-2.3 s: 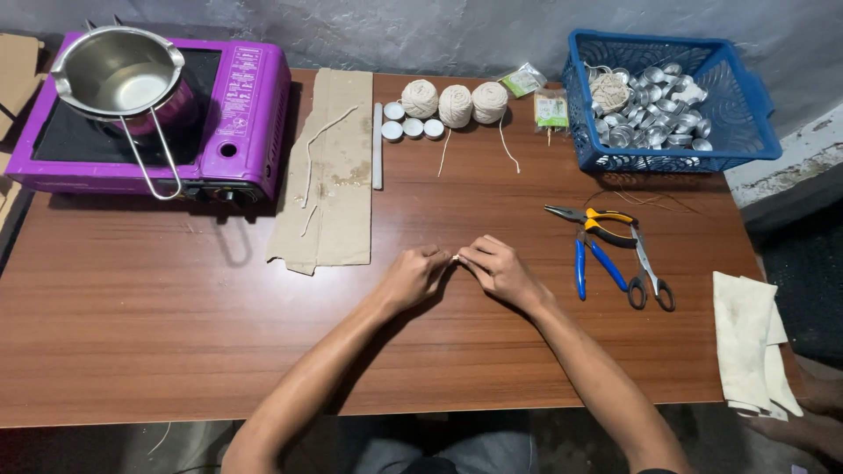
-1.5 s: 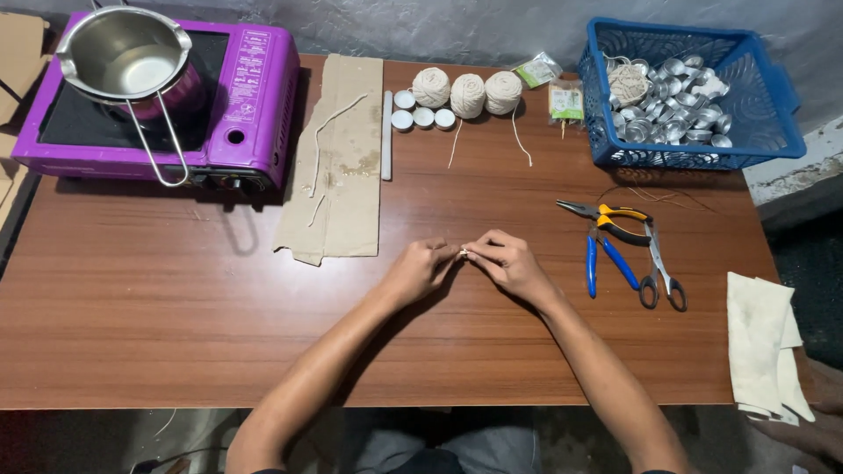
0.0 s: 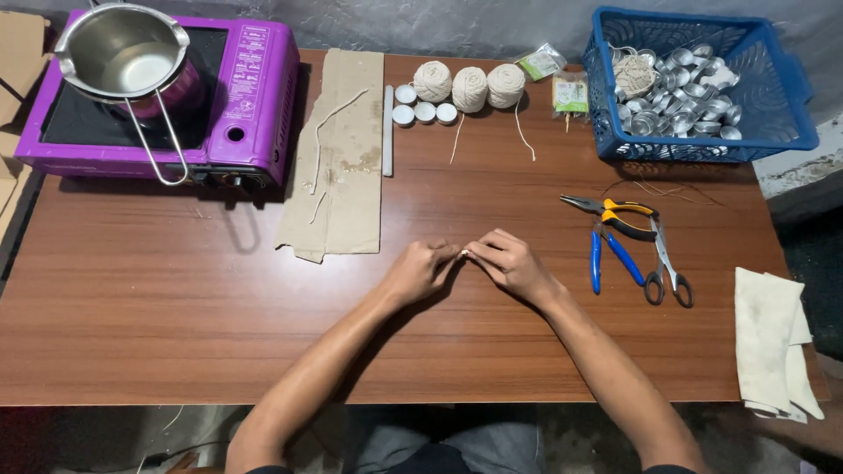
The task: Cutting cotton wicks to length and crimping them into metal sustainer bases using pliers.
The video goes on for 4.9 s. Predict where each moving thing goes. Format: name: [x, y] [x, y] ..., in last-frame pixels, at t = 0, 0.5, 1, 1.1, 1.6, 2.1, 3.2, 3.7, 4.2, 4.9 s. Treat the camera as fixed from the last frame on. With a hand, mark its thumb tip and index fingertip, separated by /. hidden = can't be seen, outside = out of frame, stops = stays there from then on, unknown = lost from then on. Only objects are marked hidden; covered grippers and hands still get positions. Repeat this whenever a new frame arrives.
right hand: [470, 254]/[465, 250] [470, 255]/[463, 251] [471, 253]/[463, 251] [475, 248]/[466, 247] [472, 186]/[454, 167] [477, 252]/[468, 241] [471, 253]/[462, 248] stops

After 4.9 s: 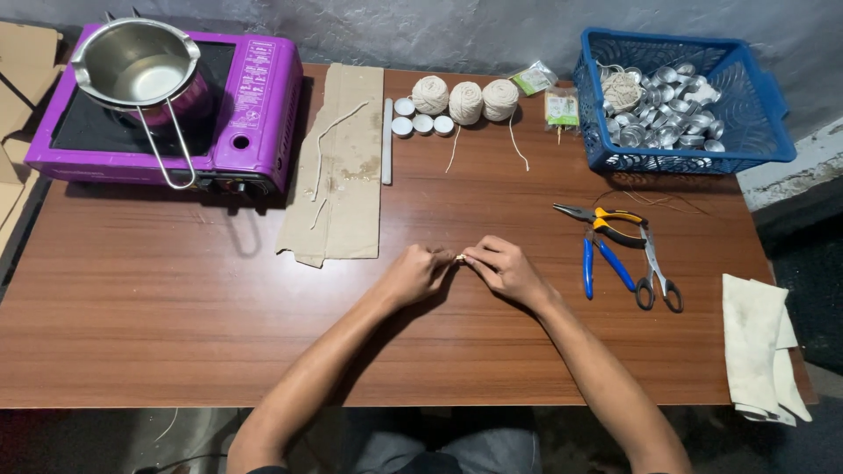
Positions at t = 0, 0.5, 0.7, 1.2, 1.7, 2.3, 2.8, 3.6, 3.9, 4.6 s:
wooden toothpicks with short cotton wick: [460, 258] [462, 258] [461, 258] [461, 257] [467, 254] [468, 255] [466, 255] [468, 252] [465, 250] [460, 241]
thin copper wire piece: hidden hidden hidden hidden hidden hidden hidden [668, 143] [647, 143] [481, 234]
left hand: [450, 268]/[459, 267] [452, 267]/[461, 267] [453, 266]/[461, 266] [452, 266]/[460, 267] [454, 266]/[461, 265] [456, 264]/[461, 263] [454, 262]/[458, 263] [455, 261]/[462, 260] [452, 260]/[460, 259] [447, 251]/[457, 248]
right hand: [467, 259]/[459, 255] [468, 260]/[460, 256] [467, 259]/[458, 255] [468, 257]/[460, 252] [511, 231]/[507, 222] [595, 202]/[592, 195] [586, 196]/[593, 195] [671, 145]/[669, 144] [649, 150]/[650, 149] [481, 235]/[477, 217]

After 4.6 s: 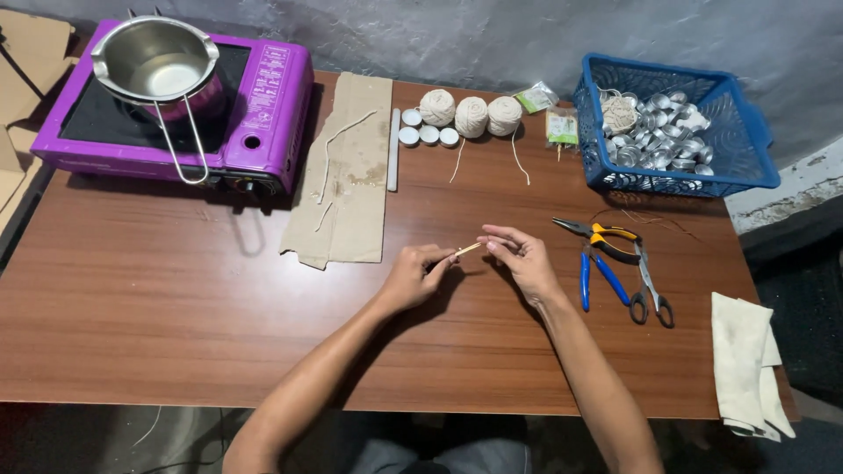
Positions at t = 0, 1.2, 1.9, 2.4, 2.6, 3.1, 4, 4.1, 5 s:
wooden toothpicks with short cotton wick: [465, 250] [467, 260] [464, 265] stops
thin copper wire piece: [485, 245] [475, 266] [471, 273] [466, 276] [466, 276] [557, 277] [555, 270] stops
left hand: [453, 260]/[463, 257] [458, 267]/[468, 264] [453, 269]/[465, 268] [454, 270]/[465, 274] [454, 269]/[459, 279] [456, 268]/[463, 274] stops
right hand: [485, 245]/[482, 228] [473, 265]/[468, 250] [471, 267]/[466, 255] [470, 266]/[464, 258] [473, 266]/[465, 259] stops

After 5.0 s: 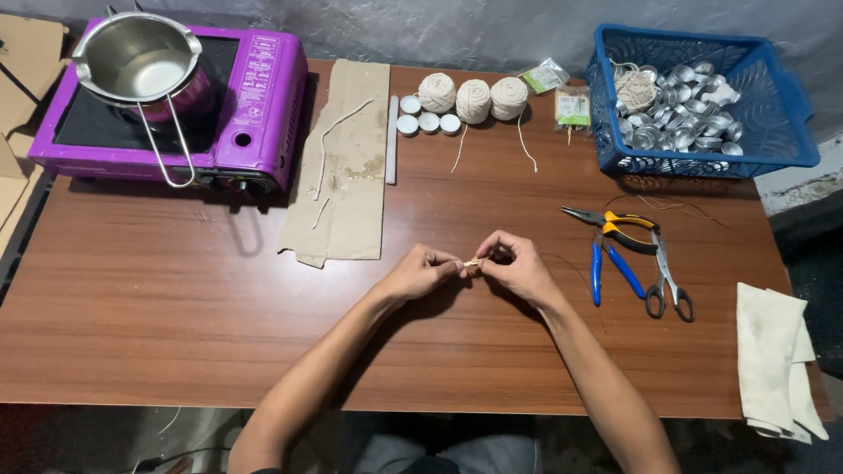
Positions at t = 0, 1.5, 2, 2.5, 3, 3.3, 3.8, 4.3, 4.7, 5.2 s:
thin copper wire piece: [565, 262] [570, 276] [569, 274] [569, 274] [566, 273] [567, 277] [565, 274] [567, 277] stops

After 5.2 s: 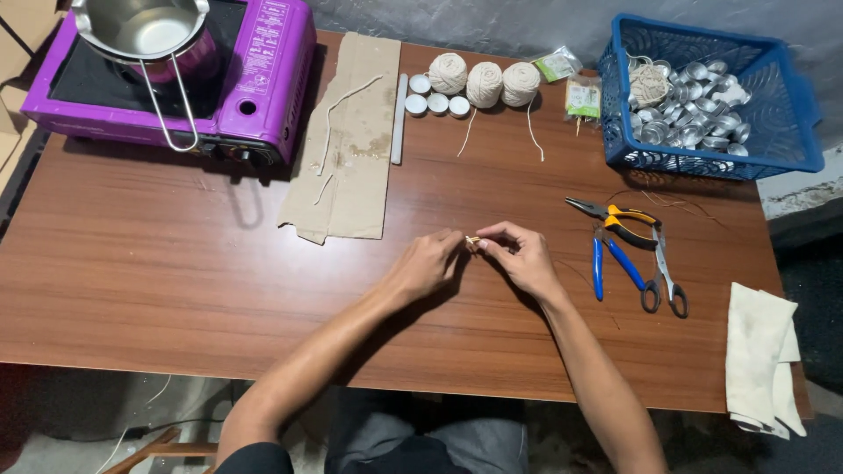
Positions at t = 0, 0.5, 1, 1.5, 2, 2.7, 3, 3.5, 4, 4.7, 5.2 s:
wooden toothpicks with short cotton wick: [472, 240] [474, 240] [470, 233] [470, 237] [471, 245] [475, 255] [478, 259] [485, 255] [475, 238] [459, 220] [454, 222]
thin copper wire piece: [573, 269] [565, 270] [559, 300] [478, 250] [477, 250] [480, 260] [484, 262] [583, 242] [579, 238] hidden hidden
left hand: [459, 256]/[460, 254] [460, 253]/[463, 253] [455, 253]/[461, 245] [452, 257]/[464, 241] [448, 260]/[466, 245] [449, 266]/[468, 256] [458, 265]/[467, 261] [456, 261]/[480, 253] [458, 250]/[471, 244] [443, 230]/[450, 229] [442, 229]/[449, 228]
right hand: [480, 245]/[475, 233] [483, 247]/[482, 223] [484, 247]/[485, 243] [481, 246]/[479, 233] [485, 247]/[482, 244] [487, 253]/[489, 252] [489, 254]/[492, 257] [493, 246]/[487, 250] [483, 239]/[478, 237] [577, 220]/[579, 206] [585, 278]/[614, 273]

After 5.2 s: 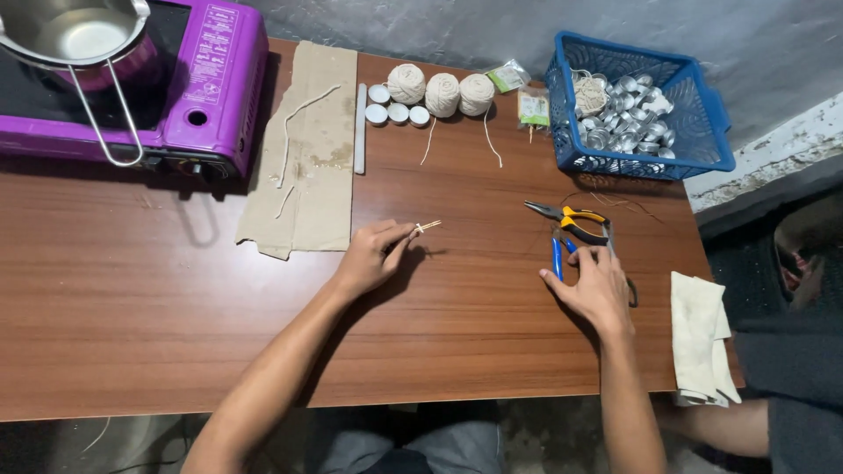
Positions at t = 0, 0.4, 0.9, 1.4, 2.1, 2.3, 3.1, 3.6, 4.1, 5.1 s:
blue-handled wire cutters: [564, 254] [571, 259] [470, 254] [462, 252] [460, 250] [458, 251] [474, 246] [498, 227] [500, 226] [505, 224]
left hand: [413, 234]/[419, 232] [417, 248]/[425, 243] [421, 250]/[428, 243] [420, 250]/[426, 243] [422, 250]/[428, 244] [424, 249]/[429, 244] [420, 244]/[426, 237] [422, 245]/[431, 240] [419, 238]/[427, 235] [421, 247]/[428, 240]
right hand: [548, 274]/[574, 267] [564, 271]/[568, 261] [459, 262]/[479, 264] [454, 257]/[470, 263] [454, 255]/[474, 265] [452, 256]/[472, 264] [467, 250]/[486, 255] [487, 233]/[505, 235] [492, 237]/[504, 230] [441, 238]/[439, 235]

